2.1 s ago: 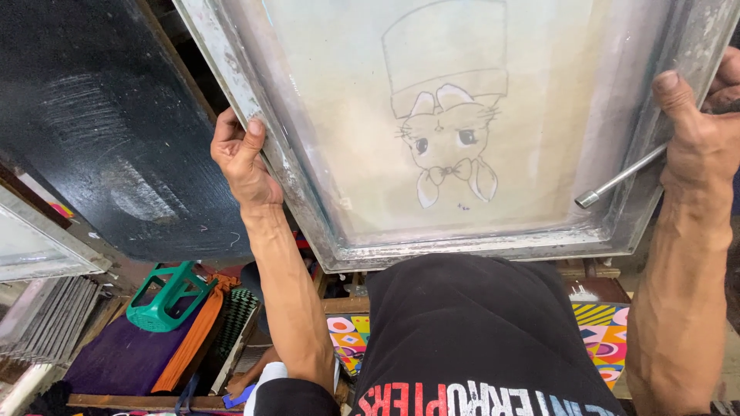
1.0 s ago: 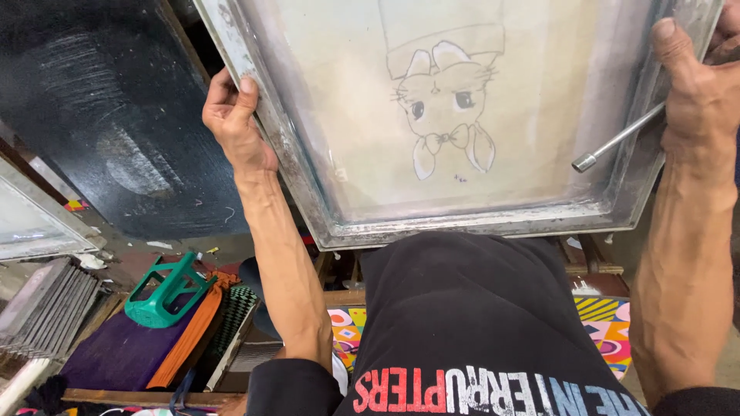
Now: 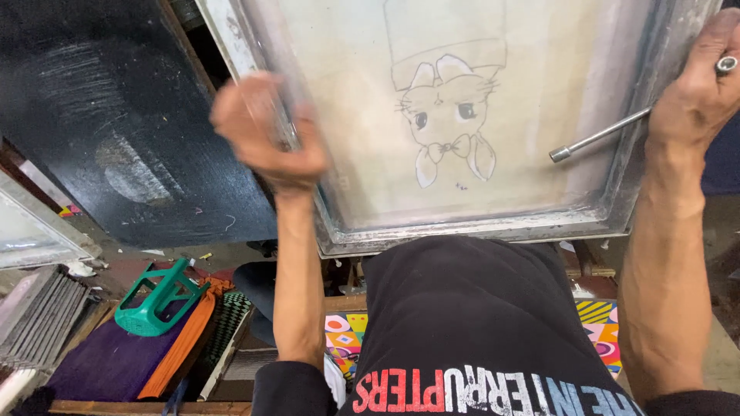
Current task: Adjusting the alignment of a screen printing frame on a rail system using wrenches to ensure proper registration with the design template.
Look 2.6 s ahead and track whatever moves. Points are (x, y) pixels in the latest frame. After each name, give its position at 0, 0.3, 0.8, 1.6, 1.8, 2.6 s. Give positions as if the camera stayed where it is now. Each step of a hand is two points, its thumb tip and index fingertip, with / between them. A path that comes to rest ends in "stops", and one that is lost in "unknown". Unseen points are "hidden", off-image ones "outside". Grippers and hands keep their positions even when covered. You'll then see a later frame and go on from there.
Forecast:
T-handle socket wrench: (636, 117) (626, 115) (629, 120) (652, 128) stops
left hand: (305, 104)/(276, 81) (441, 140)/(450, 115) (442, 145)/(456, 118) (272, 114)/(259, 96) stops
right hand: (727, 19)/(691, 49) outside/(691, 24) outside/(705, 17) (672, 25)/(685, 15) (671, 27)/(686, 15) (670, 32)/(690, 17)

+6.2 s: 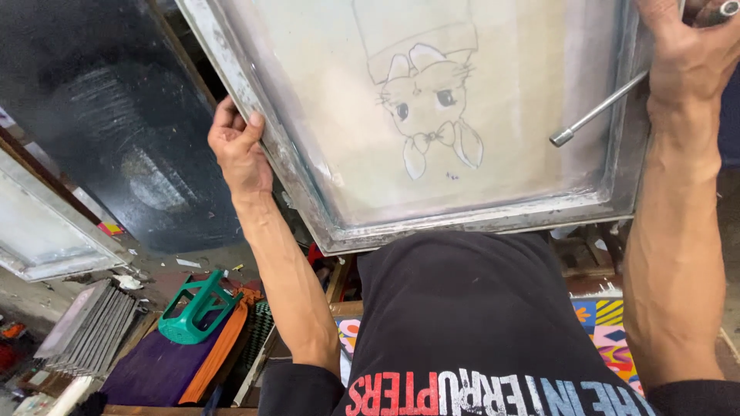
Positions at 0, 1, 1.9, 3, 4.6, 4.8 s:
metal screen printing frame with rabbit design: (428, 81) (431, 71) (442, 17) stops
T-handle socket wrench: (630, 86) (671, 13) outside outside outside outside
left hand: (258, 109)/(241, 87) (311, 99)/(288, 71) (372, 86)/(370, 57) outside (231, 66)/(199, 42) (264, 145)/(245, 129)
right hand: outside/(684, 3) (736, 4)/outside outside unknown

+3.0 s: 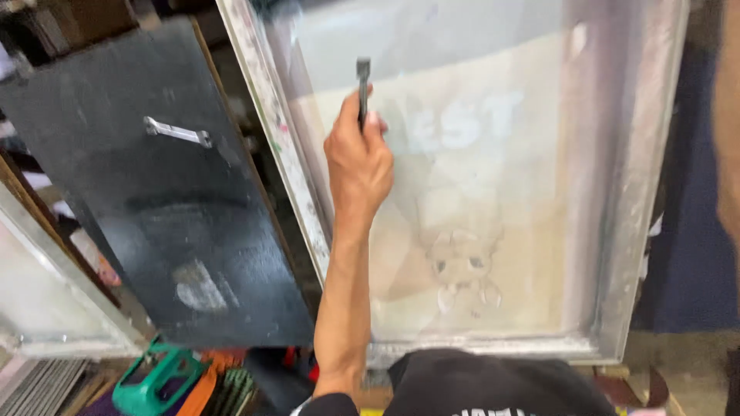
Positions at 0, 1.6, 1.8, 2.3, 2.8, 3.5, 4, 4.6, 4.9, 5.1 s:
metal screen printing frame with rabbit design: (462, 162) (462, 162) (461, 185) (455, 182) (460, 184) (456, 202) (456, 202) (458, 244) (460, 233) (458, 231)
T-handle socket wrench: (363, 98) (359, 149) stops
left hand: (370, 116)/(373, 90) (319, 244)/(300, 229) (327, 294)/(312, 279) (327, 310)/(312, 290) (325, 291)/(313, 270) (224, 226)/(250, 252) (309, 288)/(315, 297) (326, 315)/(322, 316) (340, 310)/(320, 300) (339, 307)/(319, 298)

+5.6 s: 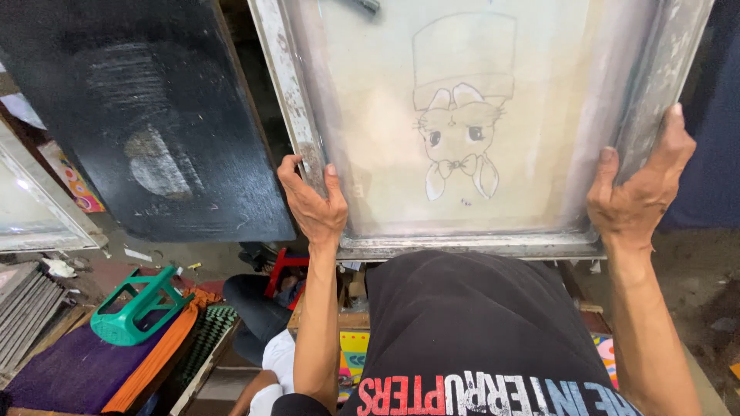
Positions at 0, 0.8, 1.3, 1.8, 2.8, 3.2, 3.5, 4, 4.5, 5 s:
metal screen printing frame with rabbit design: (468, 81) outside stops
T-handle socket wrench: (368, 5) outside outside hidden outside outside outside hidden outside outside
left hand: (327, 169)/(301, 160) outside outside outside outside outside outside outside outside outside
right hand: (616, 150)/(678, 115) (373, 26)/outside outside outside outside outside outside unknown

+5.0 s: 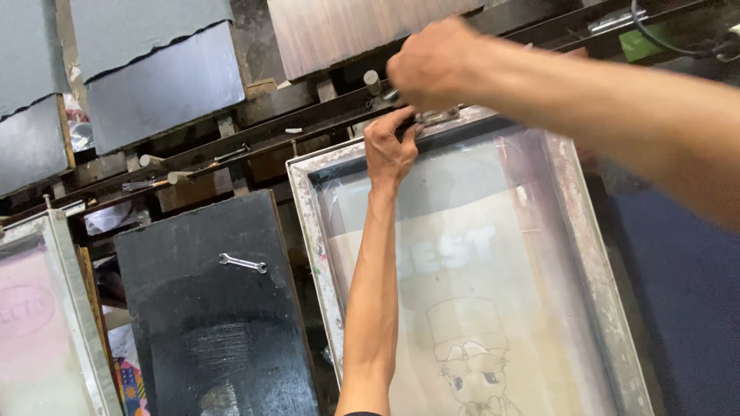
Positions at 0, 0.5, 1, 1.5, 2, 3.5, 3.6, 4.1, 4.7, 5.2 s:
T-handle socket wrench: (395, 96) (466, 100) (447, 98) (441, 55) (435, 91) (395, 119) (398, 121) (392, 119) (425, 102) (445, 91)
left hand: (421, 124)/(417, 117) (419, 131)/(418, 109) (419, 132)/(418, 111) (463, 96)/(455, 93) (453, 110)/(455, 116) (407, 125)/(404, 131) (410, 124)/(406, 129) (406, 128)/(402, 132) (428, 107)/(426, 111) (442, 107)/(444, 115)
right hand: (416, 86)/(422, 83) (470, 79)/(486, 82) (463, 83)/(476, 88) (437, 75)/(459, 63) (457, 74)/(478, 91) (427, 101)/(432, 108) (427, 92)/(431, 105) (421, 108)/(429, 110) (449, 73)/(465, 90) (456, 83)/(489, 96)

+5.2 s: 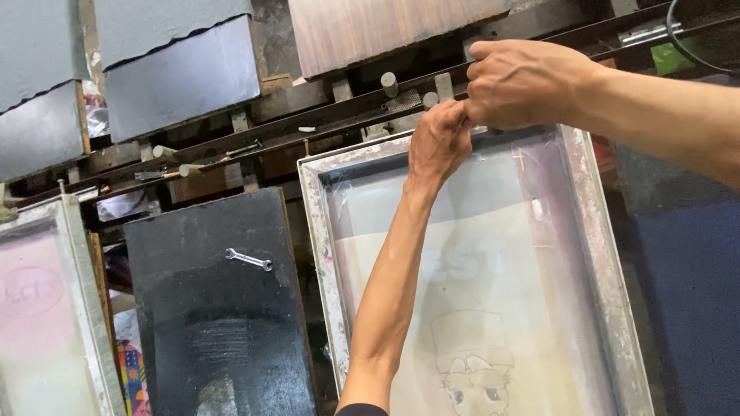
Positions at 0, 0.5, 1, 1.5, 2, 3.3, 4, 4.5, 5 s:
metal screen printing frame with rabbit design: (465, 291) (465, 291) (465, 291) (465, 291) (465, 291) (465, 291) (476, 302) (483, 301) (316, 335)
T-handle socket wrench: (469, 102) (457, 107) (458, 98) (498, 87) hidden (216, 299) (216, 299) (216, 299) hidden
left hand: (463, 115)/(465, 124) (458, 129)/(452, 134) (369, 264)/(354, 246) (357, 360)/(311, 345) (356, 359)/(306, 341) (334, 408)/(309, 380) outside outside outside
right hand: (480, 93)/(513, 108) (485, 96)/(485, 104) (467, 86)/(488, 68) (487, 59)/(505, 71) (397, 102)/(405, 97) outside outside outside (526, 395)/(525, 391)

